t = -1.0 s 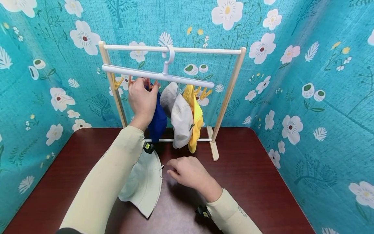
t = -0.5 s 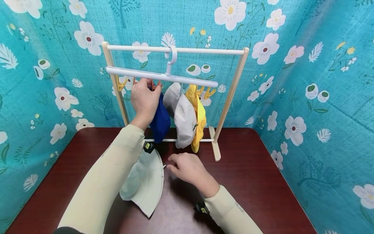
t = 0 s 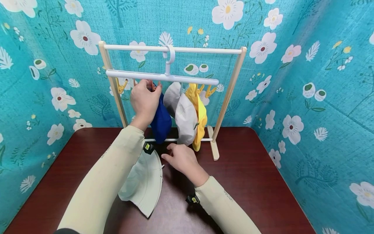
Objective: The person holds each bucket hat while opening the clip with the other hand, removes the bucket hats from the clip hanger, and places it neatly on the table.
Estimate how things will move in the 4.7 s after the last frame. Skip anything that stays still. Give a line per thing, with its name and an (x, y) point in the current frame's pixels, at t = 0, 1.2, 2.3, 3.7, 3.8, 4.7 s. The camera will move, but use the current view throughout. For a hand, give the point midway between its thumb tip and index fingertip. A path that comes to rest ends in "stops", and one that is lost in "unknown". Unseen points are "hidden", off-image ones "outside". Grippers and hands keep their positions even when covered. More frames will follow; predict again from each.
blue bucket hat: (162, 120) (162, 120) (164, 122) (165, 128) stops
right hand: (167, 153) (169, 139) (169, 140) (176, 145) stops

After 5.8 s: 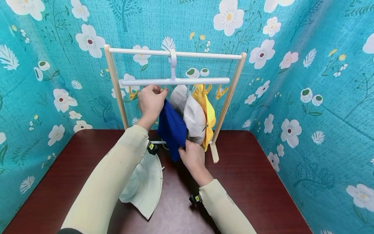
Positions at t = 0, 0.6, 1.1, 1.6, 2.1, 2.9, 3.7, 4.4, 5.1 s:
blue bucket hat: (173, 130) (174, 132) (174, 134) (175, 135) (174, 136) (173, 137) stops
pale blue clip hanger: (174, 81) (174, 81) (174, 81) (173, 81) (171, 80) (166, 79) stops
left hand: (168, 90) (168, 90) (168, 90) (167, 90) (165, 89) (159, 90) (148, 108) (144, 134) (141, 142)

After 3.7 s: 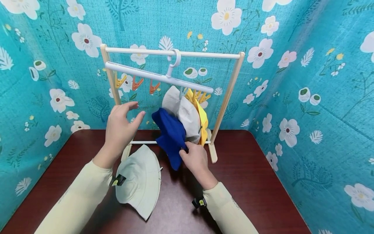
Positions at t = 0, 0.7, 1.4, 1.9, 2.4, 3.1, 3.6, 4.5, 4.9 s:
blue bucket hat: (171, 137) (171, 137) (171, 139) (172, 144) (172, 148) (166, 158) (157, 155) (148, 158) (147, 162)
left hand: (145, 108) (142, 135) (138, 143) (136, 141) stops
right hand: (188, 151) (187, 152) (188, 154) (190, 158) (192, 161) (185, 168) (179, 164) (167, 174) (162, 182)

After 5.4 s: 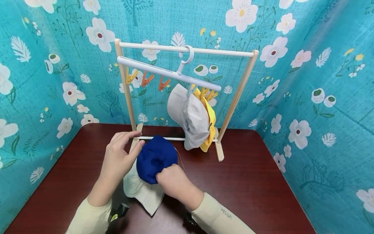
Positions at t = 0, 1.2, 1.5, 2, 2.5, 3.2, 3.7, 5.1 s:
blue bucket hat: (157, 159) (157, 163) (166, 169) stops
left hand: (144, 137) (143, 137) (143, 137) (144, 138) (148, 139) (162, 145) (172, 139) (193, 105)
right hand: (167, 181) (168, 191) (172, 192) (185, 182) (195, 174) (206, 161) stops

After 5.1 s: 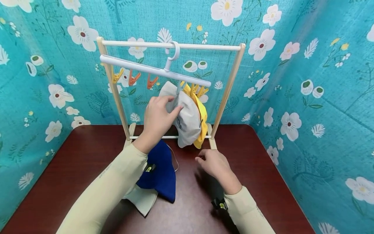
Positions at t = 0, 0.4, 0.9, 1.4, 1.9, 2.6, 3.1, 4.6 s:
left hand: (181, 102) (183, 96) (183, 89) (184, 87) (186, 86) (186, 86) (187, 87) (186, 89)
right hand: (199, 159) (200, 159) (200, 160) (200, 160) (200, 160) (201, 160) (197, 162) (189, 142)

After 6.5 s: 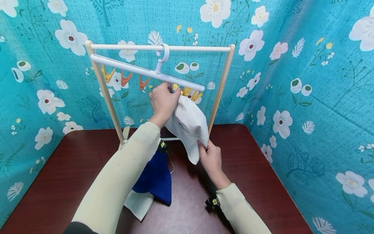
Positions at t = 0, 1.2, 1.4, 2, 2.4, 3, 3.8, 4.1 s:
light gray bucket hat: (190, 126) (186, 133) (183, 144) (182, 148) (179, 145) (176, 144) (171, 141) (169, 141)
left hand: (180, 90) (179, 90) (179, 90) (179, 91) (178, 92) (178, 92) (171, 96) (165, 101)
right hand: (202, 141) (202, 141) (201, 140) (199, 140) (196, 138) (193, 135) (191, 132) (189, 131)

